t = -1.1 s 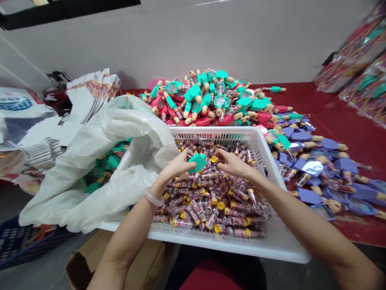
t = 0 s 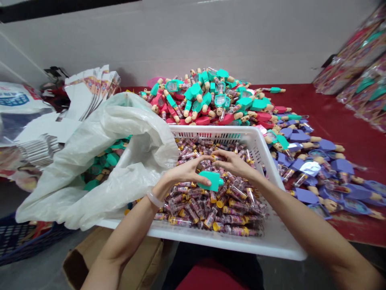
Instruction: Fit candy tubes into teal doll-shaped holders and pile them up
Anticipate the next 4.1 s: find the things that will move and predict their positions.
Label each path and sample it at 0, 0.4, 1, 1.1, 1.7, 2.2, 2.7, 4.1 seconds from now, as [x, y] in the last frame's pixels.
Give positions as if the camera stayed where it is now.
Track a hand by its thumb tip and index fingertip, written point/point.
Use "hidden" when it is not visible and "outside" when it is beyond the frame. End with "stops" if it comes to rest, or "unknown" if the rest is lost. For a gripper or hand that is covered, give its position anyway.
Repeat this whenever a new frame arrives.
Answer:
teal doll-shaped holder: [210, 181] [210, 187] [207, 164] [208, 167] [205, 176] [204, 179] [208, 175] [208, 168]
candy tube with yellow cap: [218, 159] [221, 160] [223, 163] [223, 165] [219, 171] hidden hidden [224, 166]
left hand: [211, 185]/[215, 160] [214, 194]/[216, 162] [212, 176]/[207, 165] [212, 177]/[208, 167] [210, 181]/[206, 182] [210, 187]/[207, 185] [209, 185]/[207, 174] [200, 180]/[200, 169]
right hand: [213, 164]/[210, 159] [217, 164]/[212, 163] [219, 168]/[218, 167] [219, 168]/[218, 167] [218, 172]/[216, 168] [216, 176]/[217, 174] [217, 175]/[218, 173] [221, 163]/[220, 159]

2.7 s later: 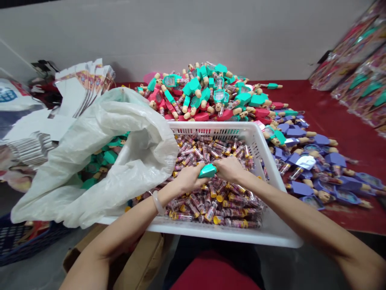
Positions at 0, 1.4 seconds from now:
left hand: [209, 180]/[206, 169] [200, 175]/[199, 165]
right hand: [216, 171]/[217, 168] [220, 159]/[219, 155]

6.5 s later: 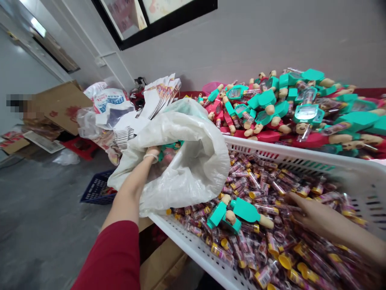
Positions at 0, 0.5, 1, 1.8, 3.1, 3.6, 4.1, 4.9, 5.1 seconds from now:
teal doll-shaped holder: hidden hidden hidden [258, 177] [281, 209] [281, 210] [286, 219] stops
candy tube with yellow cap: hidden hidden hidden hidden [294, 201] [294, 206] [303, 214] [300, 212] [299, 209]
left hand: [163, 144]/[160, 143] [156, 147]/[153, 146] [182, 148]/[179, 143] [252, 155]/[243, 145] [295, 216]/[297, 207] [294, 215]/[289, 209] [301, 225]/[298, 219] [297, 223]/[301, 220] [304, 225]/[297, 218]

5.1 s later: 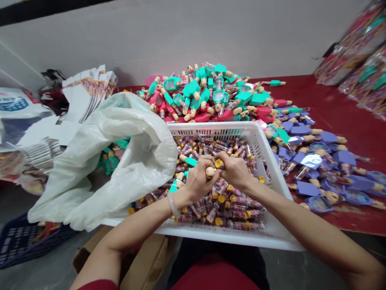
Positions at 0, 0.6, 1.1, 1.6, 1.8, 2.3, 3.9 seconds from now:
teal doll-shaped holder: [209, 171] [208, 167] [205, 166] [202, 160] [192, 163] [200, 165] hidden
candy tube with yellow cap: [220, 164] [218, 164] [218, 170] [216, 168] [212, 173] [214, 173] [215, 172]
left hand: [218, 171]/[212, 168] [218, 171]/[212, 166] [214, 169]/[209, 163] [209, 161]/[202, 155] [192, 142]/[189, 147] [192, 142]/[194, 152] unknown
right hand: [220, 166]/[215, 160] [218, 166]/[216, 163] [216, 172]/[213, 167] [214, 172]/[209, 168] [208, 175]/[207, 174] [206, 175]/[207, 171] [205, 174]/[214, 179]

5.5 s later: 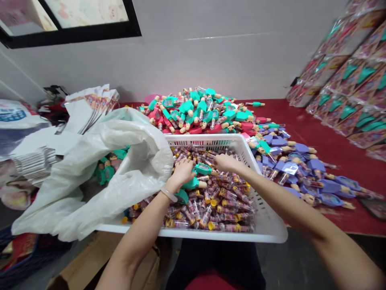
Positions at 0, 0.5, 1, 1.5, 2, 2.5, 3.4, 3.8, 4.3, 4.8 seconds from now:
teal doll-shaped holder: hidden [193, 170] [209, 205] [210, 220] [209, 211] [214, 206] [208, 203] [192, 108] hidden hidden
candy tube with yellow cap: hidden hidden [232, 213] [224, 218] [221, 217] [227, 211] [227, 206] hidden hidden hidden
teal doll-shaped holder: [203, 169] [203, 169] [203, 169] [203, 169] [203, 169] [203, 169] [203, 169] [203, 169] [198, 157] [182, 155]
left hand: [192, 172]/[195, 166] [191, 172]/[190, 169] [213, 213]/[211, 204] [220, 222]/[212, 225] [205, 213]/[212, 208] [208, 205]/[215, 201] [203, 205]/[213, 201] [197, 119]/[193, 108] [204, 159]/[200, 158] [179, 144]/[180, 146]
right hand: [215, 168]/[216, 168] [225, 172]/[228, 172] [228, 213]/[229, 215] [226, 208]/[228, 216] [220, 222]/[222, 224] [221, 224]/[228, 223] [218, 197]/[228, 217] [224, 151]/[222, 153] [209, 179]/[212, 177] [204, 162]/[201, 156]

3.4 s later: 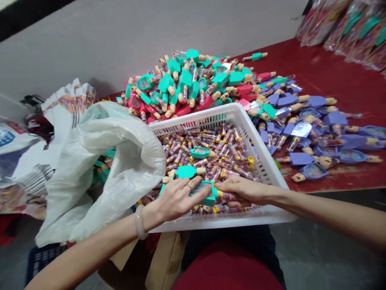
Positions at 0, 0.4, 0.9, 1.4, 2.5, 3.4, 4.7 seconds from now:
teal doll-shaped holder: [204, 193] [163, 82] hidden hidden hidden hidden hidden
teal doll-shaped holder: [200, 152] [200, 152] [190, 141] [169, 144] [174, 151] [180, 152] [180, 150]
candy tube with yellow cap: hidden hidden hidden [188, 147] [192, 155] [198, 145] [198, 143]
left hand: [199, 196]/[210, 189] [174, 97]/[165, 81] [196, 143]/[192, 142] [161, 133]/[163, 135] [163, 141]/[169, 144] [190, 146]/[184, 143] [192, 148]/[186, 143]
right hand: [213, 187]/[227, 205] [217, 128]/[215, 131] [207, 162]/[210, 158] [193, 148]/[189, 141] [190, 160]/[187, 155] [195, 148]/[189, 141] [193, 152]/[195, 145]

